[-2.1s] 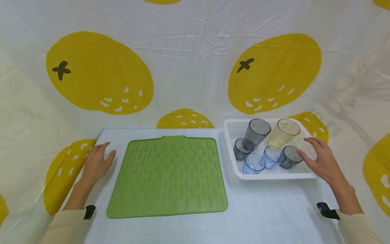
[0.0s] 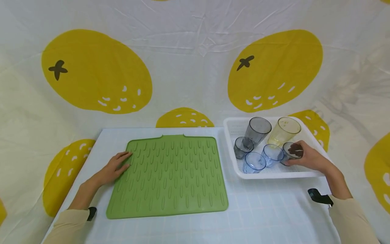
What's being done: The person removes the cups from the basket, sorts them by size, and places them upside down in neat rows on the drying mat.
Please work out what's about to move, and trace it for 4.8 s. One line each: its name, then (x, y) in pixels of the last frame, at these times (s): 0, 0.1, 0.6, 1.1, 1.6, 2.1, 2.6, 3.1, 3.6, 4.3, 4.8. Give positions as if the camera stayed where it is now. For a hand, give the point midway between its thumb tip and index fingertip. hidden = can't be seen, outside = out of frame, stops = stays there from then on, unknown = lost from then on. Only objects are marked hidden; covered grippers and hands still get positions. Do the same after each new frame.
small gray translucent cup: (291, 154) (292, 153) (295, 148) (297, 145) (289, 141) (274, 137) (259, 135) (241, 135) (223, 138) (205, 140) (196, 141)
left hand: (127, 161) (127, 161) (128, 161) (127, 161) (128, 161) (128, 161) (127, 161) (127, 161) (127, 161) (137, 152) (151, 145)
right hand: (289, 155) (290, 154) (294, 148) (293, 142) (284, 140) (269, 136) (254, 135) (237, 136) (218, 139) (200, 141) (191, 142)

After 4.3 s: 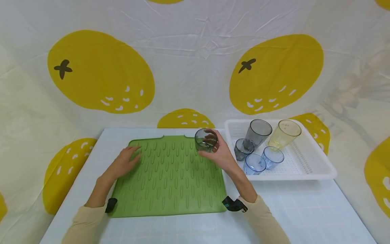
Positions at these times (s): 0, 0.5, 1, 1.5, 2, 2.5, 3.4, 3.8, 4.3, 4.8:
small gray translucent cup: (206, 141) (197, 142) (184, 147) (178, 150) (178, 148) (177, 147) (180, 146) (180, 144) (178, 139) (171, 136)
left hand: (139, 152) (153, 145) (164, 138) (180, 141) (180, 141) (174, 140) (169, 147) (168, 150) (155, 152) (140, 152)
right hand: (201, 141) (192, 143) (179, 148) (175, 152) (173, 154) (176, 149) (179, 142) (179, 139) (176, 135) (168, 131)

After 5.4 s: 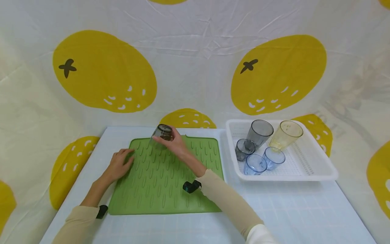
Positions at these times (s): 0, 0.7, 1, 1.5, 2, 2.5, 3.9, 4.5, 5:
small gray translucent cup: (161, 136) (150, 141) (147, 144) (143, 145) (142, 145) (145, 145) stops
right hand: (158, 132) (145, 138) (143, 141) (138, 144) (136, 143) (140, 143) (146, 148) (150, 151) (159, 151)

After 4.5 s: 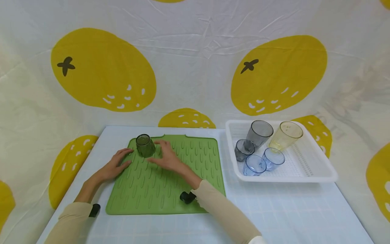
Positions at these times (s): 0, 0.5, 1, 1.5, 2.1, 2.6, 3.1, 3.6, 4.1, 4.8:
right hand: (149, 151) (158, 151) (168, 154) (185, 153) (209, 151) (231, 149) (255, 146) (269, 149) (273, 156) (270, 159)

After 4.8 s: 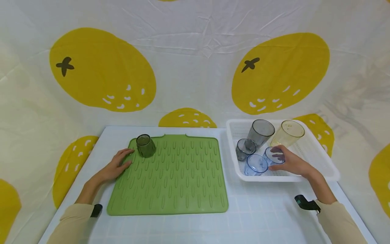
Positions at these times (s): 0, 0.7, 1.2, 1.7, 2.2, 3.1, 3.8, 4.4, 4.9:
small blue translucent cup: (274, 157) (281, 154) (282, 150) (277, 146) (264, 143) (232, 142) (208, 146) (195, 150) (189, 150)
left hand: (130, 158) (129, 156) (126, 152) (128, 145) (140, 142) (168, 142) (188, 144) (197, 145) (196, 146)
right hand: (271, 159) (279, 153) (279, 148) (275, 144) (263, 143) (230, 142) (206, 147) (196, 151) (190, 157)

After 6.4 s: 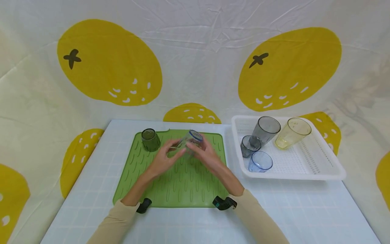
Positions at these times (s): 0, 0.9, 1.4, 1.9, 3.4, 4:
small blue translucent cup: (191, 142) (186, 136) (181, 134) (177, 135) (170, 140) (170, 140)
left hand: (182, 146) (156, 150) (138, 152) (129, 151) (135, 153) (135, 153)
right hand: (188, 139) (182, 133) (178, 132) (173, 132) (165, 138) (172, 141)

